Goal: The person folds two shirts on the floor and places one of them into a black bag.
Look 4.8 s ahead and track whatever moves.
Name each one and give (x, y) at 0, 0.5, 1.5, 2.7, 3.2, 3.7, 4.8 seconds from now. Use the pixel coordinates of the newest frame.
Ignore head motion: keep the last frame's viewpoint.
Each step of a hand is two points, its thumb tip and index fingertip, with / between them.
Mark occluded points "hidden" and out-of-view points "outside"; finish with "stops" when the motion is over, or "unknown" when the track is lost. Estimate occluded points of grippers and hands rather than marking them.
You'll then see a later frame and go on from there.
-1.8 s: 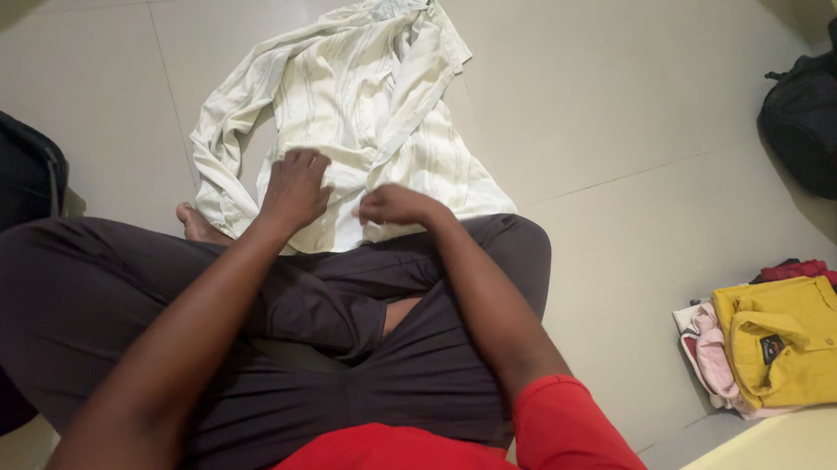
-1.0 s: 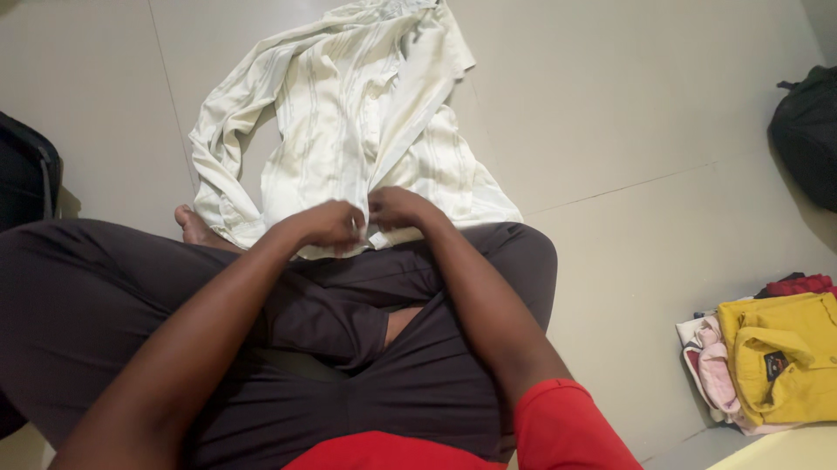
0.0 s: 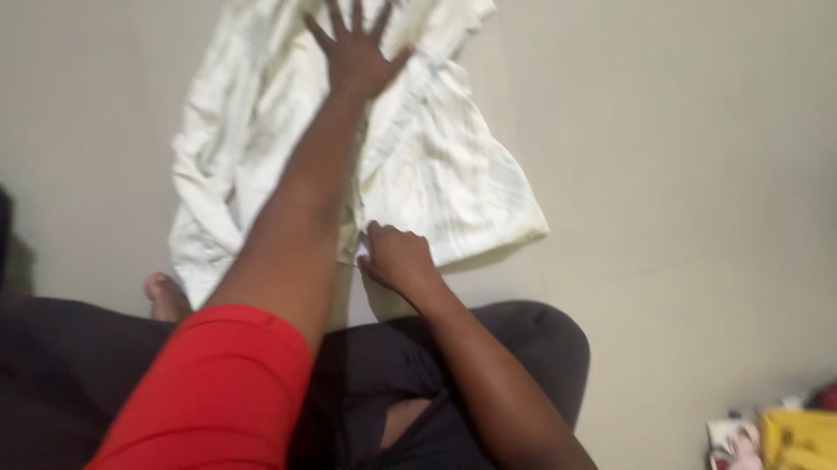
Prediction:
white striped long-sleeve shirt: (366, 124) (356, 130) (370, 156) (358, 151) (351, 162) (344, 161) (341, 163)
left hand: (413, 55)/(386, 7) (308, 196)/(299, 175) (342, 271)/(325, 267) (391, 248)/(376, 232) (341, 198)/(340, 193) (360, 253)/(355, 236) (355, 229)/(346, 222)
right hand: (362, 260)/(380, 241) (389, 251)/(394, 228) (411, 249)/(408, 215) (426, 213)/(450, 201) (452, 189)/(473, 171) (405, 247)/(417, 239) (373, 244)/(376, 224)

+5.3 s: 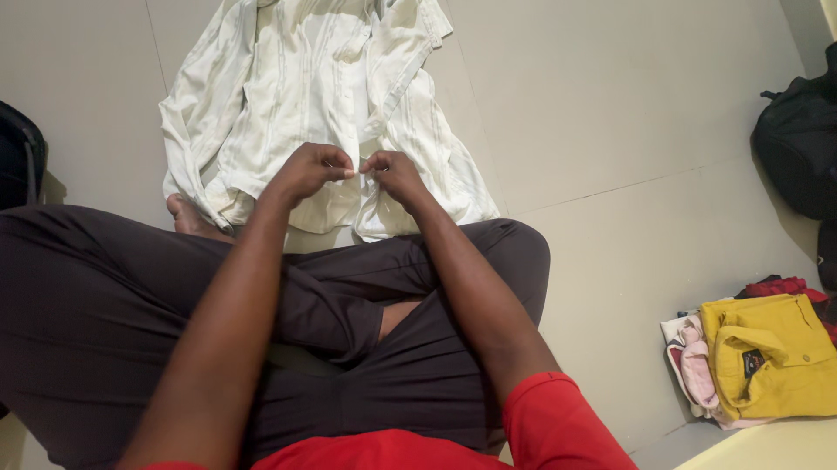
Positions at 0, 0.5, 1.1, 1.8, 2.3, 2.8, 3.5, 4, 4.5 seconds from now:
white striped long-sleeve shirt: (330, 104) (337, 106) (329, 103) (332, 101) (338, 104) (351, 98) (329, 86) (325, 111) (304, 102)
left hand: (350, 174)/(348, 172) (357, 173)/(355, 169) (327, 157)/(327, 155) (241, 165)/(240, 151) (224, 210)/(224, 186) (358, 148)/(353, 132) (415, 22)/(408, 12) outside (256, 24)/(254, 8)
right hand: (374, 177)/(366, 171) (368, 174)/(369, 161) (354, 175)/(368, 186) (391, 141)/(394, 149) (364, 191)/(367, 191) (436, 147)/(457, 112) (404, 146)/(411, 118) (433, 93)/(439, 86) (346, 129)/(340, 121)

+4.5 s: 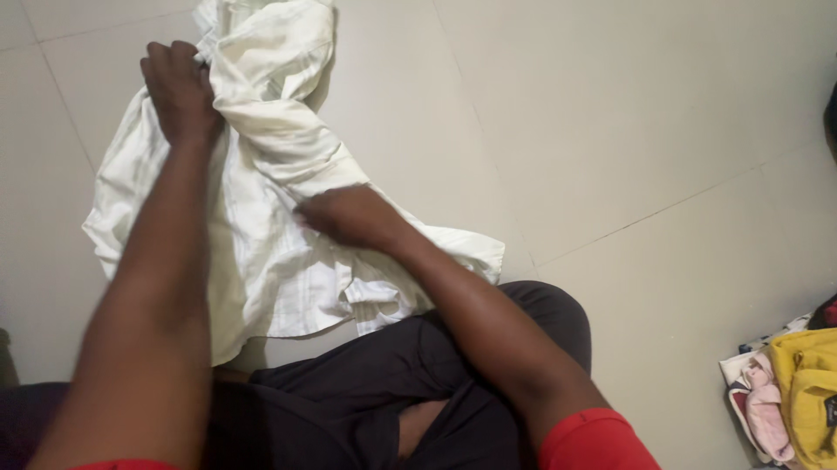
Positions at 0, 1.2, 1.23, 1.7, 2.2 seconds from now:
white striped long-sleeve shirt: (268, 170) (319, 158) (320, 158) (355, 169) hidden
left hand: (202, 80)/(195, 63) (161, 120)/(147, 87) (157, 119)/(144, 87) (181, 206)/(196, 174) unknown
right hand: (318, 203)/(311, 193) (539, 118)/(546, 110) (548, 132)/(550, 120) (564, 261)/(533, 233) outside

